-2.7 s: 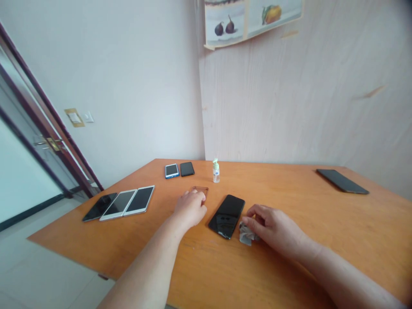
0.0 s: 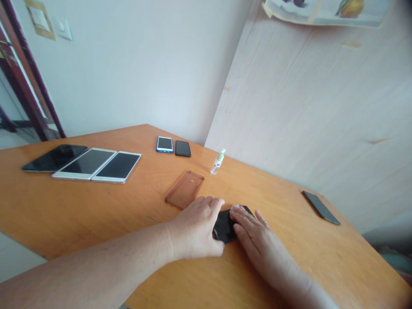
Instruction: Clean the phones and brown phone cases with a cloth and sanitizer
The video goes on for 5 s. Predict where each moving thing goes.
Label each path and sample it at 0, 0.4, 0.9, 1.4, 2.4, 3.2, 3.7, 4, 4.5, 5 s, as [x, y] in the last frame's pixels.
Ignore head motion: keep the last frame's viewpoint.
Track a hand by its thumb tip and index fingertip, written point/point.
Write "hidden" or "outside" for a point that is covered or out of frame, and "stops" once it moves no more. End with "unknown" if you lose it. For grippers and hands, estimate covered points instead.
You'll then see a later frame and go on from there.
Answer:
small grey cleaning cloth: hidden hidden hidden [235, 210] [253, 220] [229, 229] [227, 210] [231, 207] [244, 210] [253, 219]
left hand: [219, 240]/[225, 209] [218, 239]/[225, 209] [220, 240]/[225, 203] [222, 243]/[224, 196] [220, 245]/[225, 202] [221, 247]/[227, 201] [222, 244]/[226, 194] [222, 243]/[225, 191] [220, 241]/[226, 198] [222, 245]/[228, 217]
right hand: [237, 229]/[229, 215] [236, 228]/[228, 213] [230, 233]/[222, 214] [233, 235]/[228, 214] [249, 246]/[245, 224] [238, 250]/[222, 235] [228, 236]/[219, 217] [234, 228]/[228, 211] [243, 230]/[238, 212] [260, 236]/[246, 229]

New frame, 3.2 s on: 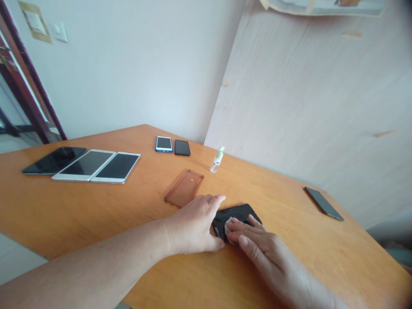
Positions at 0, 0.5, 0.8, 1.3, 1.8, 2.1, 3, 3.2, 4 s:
small grey cleaning cloth: [230, 227] [227, 208] [232, 205] [245, 208] [256, 217] [250, 223] [257, 211] [254, 214] [252, 213]
left hand: [221, 245]/[227, 199] [223, 242]/[226, 192] [222, 241]/[225, 189] [221, 239]/[226, 196] [223, 243]/[228, 215] [222, 241]/[224, 223] [227, 209]/[227, 214] [225, 208]/[227, 213] [223, 216]/[223, 221]
right hand: [238, 247]/[222, 233] [229, 234]/[219, 215] [234, 226]/[228, 209] [243, 227]/[238, 210] [260, 234]/[247, 227] [261, 231]/[250, 231] [261, 209]/[258, 206] [258, 212]/[253, 210] [256, 212]/[250, 212]

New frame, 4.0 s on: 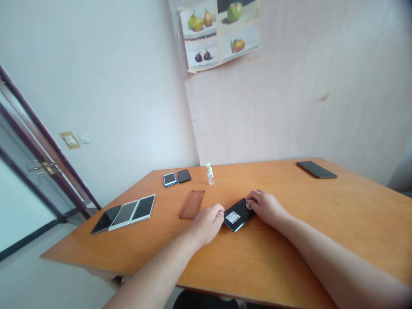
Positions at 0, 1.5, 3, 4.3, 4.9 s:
small grey cleaning cloth: [249, 203] [250, 208] [242, 206] [246, 223] [255, 215]
left hand: [222, 212]/[225, 217] [234, 247]/[231, 202] [229, 243]/[231, 201] [234, 232]/[237, 209] [233, 232]/[237, 209]
right hand: [251, 201]/[248, 203] [250, 208]/[251, 209] [246, 214]/[237, 210] [249, 222]/[238, 219] [256, 217]/[248, 212]

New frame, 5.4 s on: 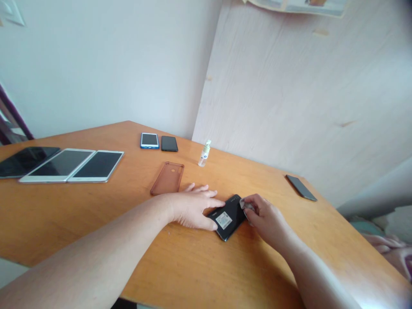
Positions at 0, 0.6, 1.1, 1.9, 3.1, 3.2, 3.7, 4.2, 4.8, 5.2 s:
black smartphone with white label on its back: [229, 216] [229, 217] [229, 216] [228, 217] [228, 216] [228, 215] [228, 213] [228, 212] [226, 203] [230, 203]
small grey cleaning cloth: [246, 206] [239, 211] [245, 209] [233, 196] [221, 212] [224, 207] [236, 206] [234, 206] [238, 202] [224, 207]
left hand: [218, 232]/[227, 206] [218, 231]/[226, 206] [218, 231]/[226, 206] [218, 231]/[226, 206] [219, 231]/[225, 204] [219, 230]/[225, 205] [216, 223]/[222, 207] [227, 242]/[229, 200] [214, 219]/[220, 199] [212, 216]/[218, 195]
right hand: [247, 210]/[243, 208] [239, 218]/[240, 221] [247, 211]/[244, 213] [238, 211]/[231, 198] [234, 225]/[218, 211] [236, 223]/[221, 210] [251, 202]/[243, 197] [244, 207]/[241, 208] [241, 211]/[235, 207] [226, 228]/[218, 213]

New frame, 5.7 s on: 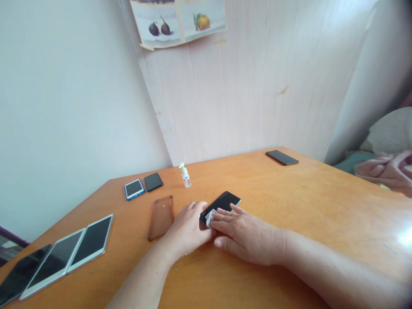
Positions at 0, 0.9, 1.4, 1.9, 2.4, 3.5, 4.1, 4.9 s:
small grey cleaning cloth: [211, 219] [215, 207] [213, 206] [224, 196] [226, 200] [215, 220] [217, 221] [235, 207]
left hand: [212, 230]/[210, 207] [217, 233]/[212, 205] [218, 236]/[210, 198] [219, 235]/[207, 197] [219, 235]/[208, 198] [213, 229]/[209, 203] [211, 229]/[211, 206] [215, 230]/[204, 215]
right hand: [219, 238]/[211, 225] [219, 222]/[212, 214] [219, 220]/[211, 212] [224, 212]/[221, 201] [227, 217]/[222, 206] [226, 234]/[218, 227] [228, 230]/[225, 232] [240, 202]/[240, 206]

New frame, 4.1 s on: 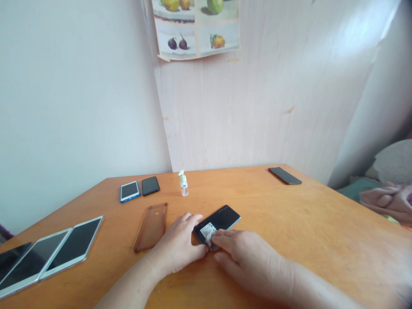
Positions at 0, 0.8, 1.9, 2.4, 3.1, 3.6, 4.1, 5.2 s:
black smartphone with white label on its back: [218, 225] [215, 226] [219, 221] [222, 220] [221, 221] [221, 222] [222, 222] [225, 220]
small grey cleaning cloth: [212, 239] [232, 224] [240, 206] [240, 200] [242, 201] [234, 209] [234, 210] [240, 203]
left hand: [204, 247]/[206, 221] [208, 250]/[198, 230] [200, 238]/[204, 219] [203, 236]/[208, 228] [203, 235]/[209, 232] [205, 235]/[209, 238] stops
right hand: [222, 251]/[219, 253] [238, 220]/[238, 225] [240, 202]/[240, 207] [241, 201]/[239, 198] [244, 198]/[245, 197] [233, 207]/[232, 208] [233, 207]/[232, 208] [240, 201]/[239, 203]

